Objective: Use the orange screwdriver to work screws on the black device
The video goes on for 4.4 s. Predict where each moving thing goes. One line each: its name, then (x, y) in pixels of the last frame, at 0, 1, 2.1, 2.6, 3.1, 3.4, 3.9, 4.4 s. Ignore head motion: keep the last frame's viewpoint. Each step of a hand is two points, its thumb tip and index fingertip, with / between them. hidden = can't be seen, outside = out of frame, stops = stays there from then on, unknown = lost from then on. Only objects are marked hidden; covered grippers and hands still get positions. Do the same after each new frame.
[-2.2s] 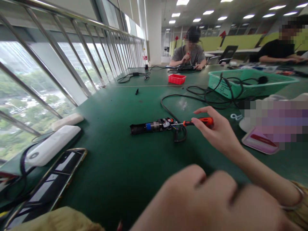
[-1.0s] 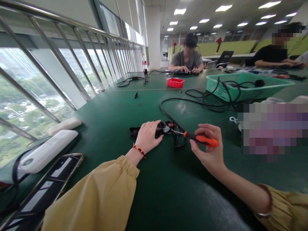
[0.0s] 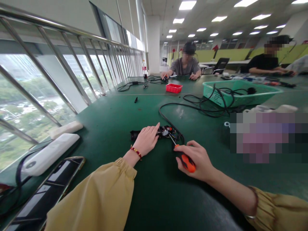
orange and black screwdriver: (182, 156) (163, 200) (166, 189) (166, 191) (191, 143) (188, 155) (183, 159) (183, 159)
black corded device with exposed internals: (153, 133) (96, 134) (160, 129) (158, 130) (158, 130) (153, 131) (149, 132) (150, 132)
left hand: (158, 136)/(160, 124) (104, 134)/(100, 129) (165, 134)/(163, 125) (120, 141)/(130, 135) (143, 154)/(151, 149) (153, 143)/(156, 142) (153, 144)/(156, 144) (156, 143)/(158, 144)
right hand: (178, 160)/(175, 153) (166, 215)/(156, 207) (166, 204)/(158, 196) (166, 207)/(158, 198) (187, 147)/(187, 147) (183, 158)/(183, 160) (178, 168)/(177, 163) (177, 171)/(177, 163)

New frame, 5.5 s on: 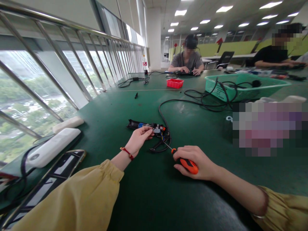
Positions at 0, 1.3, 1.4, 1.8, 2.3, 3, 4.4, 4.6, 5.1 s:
orange and black screwdriver: (180, 158) (179, 158) (179, 158) (179, 158) (179, 158) (191, 142) (174, 105) (174, 104) (174, 107)
black corded device with exposed internals: (148, 128) (148, 128) (148, 128) (147, 127) (147, 127) (147, 128) (152, 122) stops
left hand: (153, 131)/(153, 130) (156, 130)/(158, 131) (158, 133)/(160, 133) (159, 133)/(160, 133) (159, 133)/(162, 131) (151, 133)/(150, 123) (160, 126)/(155, 119) stops
right hand: (175, 169)/(178, 166) (174, 170)/(175, 164) (174, 170)/(175, 164) (174, 171)/(175, 164) (174, 170)/(175, 164) (188, 142)/(192, 142) (176, 96)/(175, 102) (174, 93)/(175, 102) (174, 98)/(179, 102)

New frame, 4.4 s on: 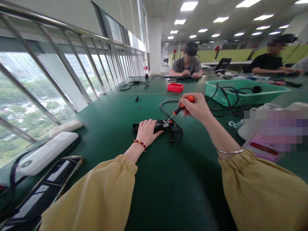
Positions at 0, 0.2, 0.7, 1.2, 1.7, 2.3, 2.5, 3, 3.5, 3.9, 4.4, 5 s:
orange and black screwdriver: (179, 110) (178, 109) (178, 112) (176, 111) (176, 112) (178, 118) (177, 120) (177, 119) (176, 119) (174, 116) stops
left hand: (163, 131)/(157, 123) (163, 131)/(157, 124) (162, 131)/(157, 124) (162, 131)/(157, 124) (162, 132)/(158, 125) (163, 135)/(159, 127) (165, 135)/(159, 127) (164, 134)/(159, 127) (164, 132)/(158, 129) stops
right hand: (180, 101)/(179, 107) (178, 97)/(179, 106) (178, 103)/(184, 106) (176, 108)/(185, 107) (176, 111)/(179, 109) (181, 116)/(184, 115) (177, 118)/(184, 118) (175, 118)/(181, 117) (174, 117)/(178, 116) (173, 113)/(177, 113) (172, 114)/(176, 114) (178, 114)/(178, 112)

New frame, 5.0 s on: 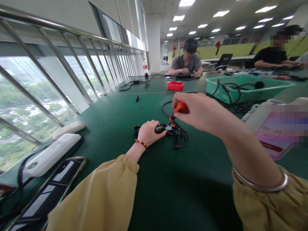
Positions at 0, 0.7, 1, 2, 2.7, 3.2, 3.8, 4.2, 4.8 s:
orange and black screwdriver: (176, 114) (175, 118) (176, 116) (190, 123) (191, 121) (188, 115) (196, 134) (198, 136) (199, 143)
right hand: (178, 113)/(178, 111) (172, 116)/(178, 115) (172, 114)/(180, 114) (190, 119)/(200, 122) (190, 119)/(200, 125) (186, 110)/(192, 114) (198, 135)/(206, 136) (202, 140)/(207, 133) (201, 143)/(202, 139)

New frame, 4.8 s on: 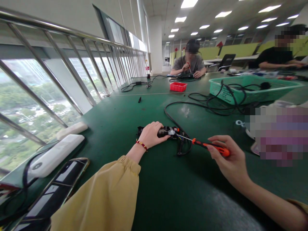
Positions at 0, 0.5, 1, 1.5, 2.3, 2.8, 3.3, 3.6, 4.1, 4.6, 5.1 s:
orange and black screwdriver: (205, 146) (204, 142) (204, 153) (205, 145) (198, 151) (188, 155) (187, 161) (187, 164) (191, 166) (191, 165) (189, 162)
black corded device with exposed internals: (159, 132) (159, 132) (158, 135) (158, 135) (159, 133) (158, 134) (133, 143) (105, 140) (92, 145) (93, 138) (161, 127)
left hand: (170, 136)/(163, 131) (171, 136)/(163, 130) (169, 138)/(163, 133) (170, 139)/(163, 133) (171, 137)/(164, 130) (164, 138)/(164, 133) (139, 145)/(136, 138) (115, 141)/(109, 134) (99, 142)/(95, 138) (99, 138)/(94, 129) (170, 131)/(168, 122)
right hand: (207, 146)/(209, 142) (209, 150)/(217, 138) (205, 158)/(207, 149) (210, 154)/(217, 144) (204, 154)/(203, 145) (195, 162)/(186, 153) (198, 170)/(186, 160) (199, 171)/(187, 162) (203, 175)/(190, 165) (204, 174)/(191, 163) (202, 169)/(188, 161)

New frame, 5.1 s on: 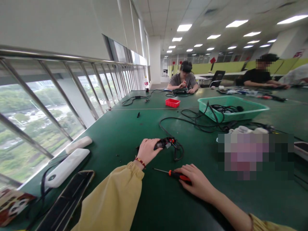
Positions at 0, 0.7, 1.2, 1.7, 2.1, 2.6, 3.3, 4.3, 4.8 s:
orange and black screwdriver: (174, 175) (174, 174) (192, 162) (186, 177) (176, 183) stops
black corded device with exposed internals: (156, 145) (155, 147) (155, 147) (155, 147) (150, 149) (150, 149) (152, 147) stops
left hand: (162, 149)/(161, 142) (114, 163)/(122, 156) (129, 171)/(139, 166) (148, 164)/(151, 164) (155, 152)/(157, 151) (155, 152)/(158, 151) (145, 158)/(151, 146) (159, 156)/(161, 155) (160, 155)/(162, 156)
right hand: (183, 180)/(174, 173) (183, 178)/(174, 171) (191, 168)/(189, 163) (186, 183)/(185, 178) (179, 194)/(174, 186) (180, 195)/(174, 187) (180, 196)/(173, 189) stops

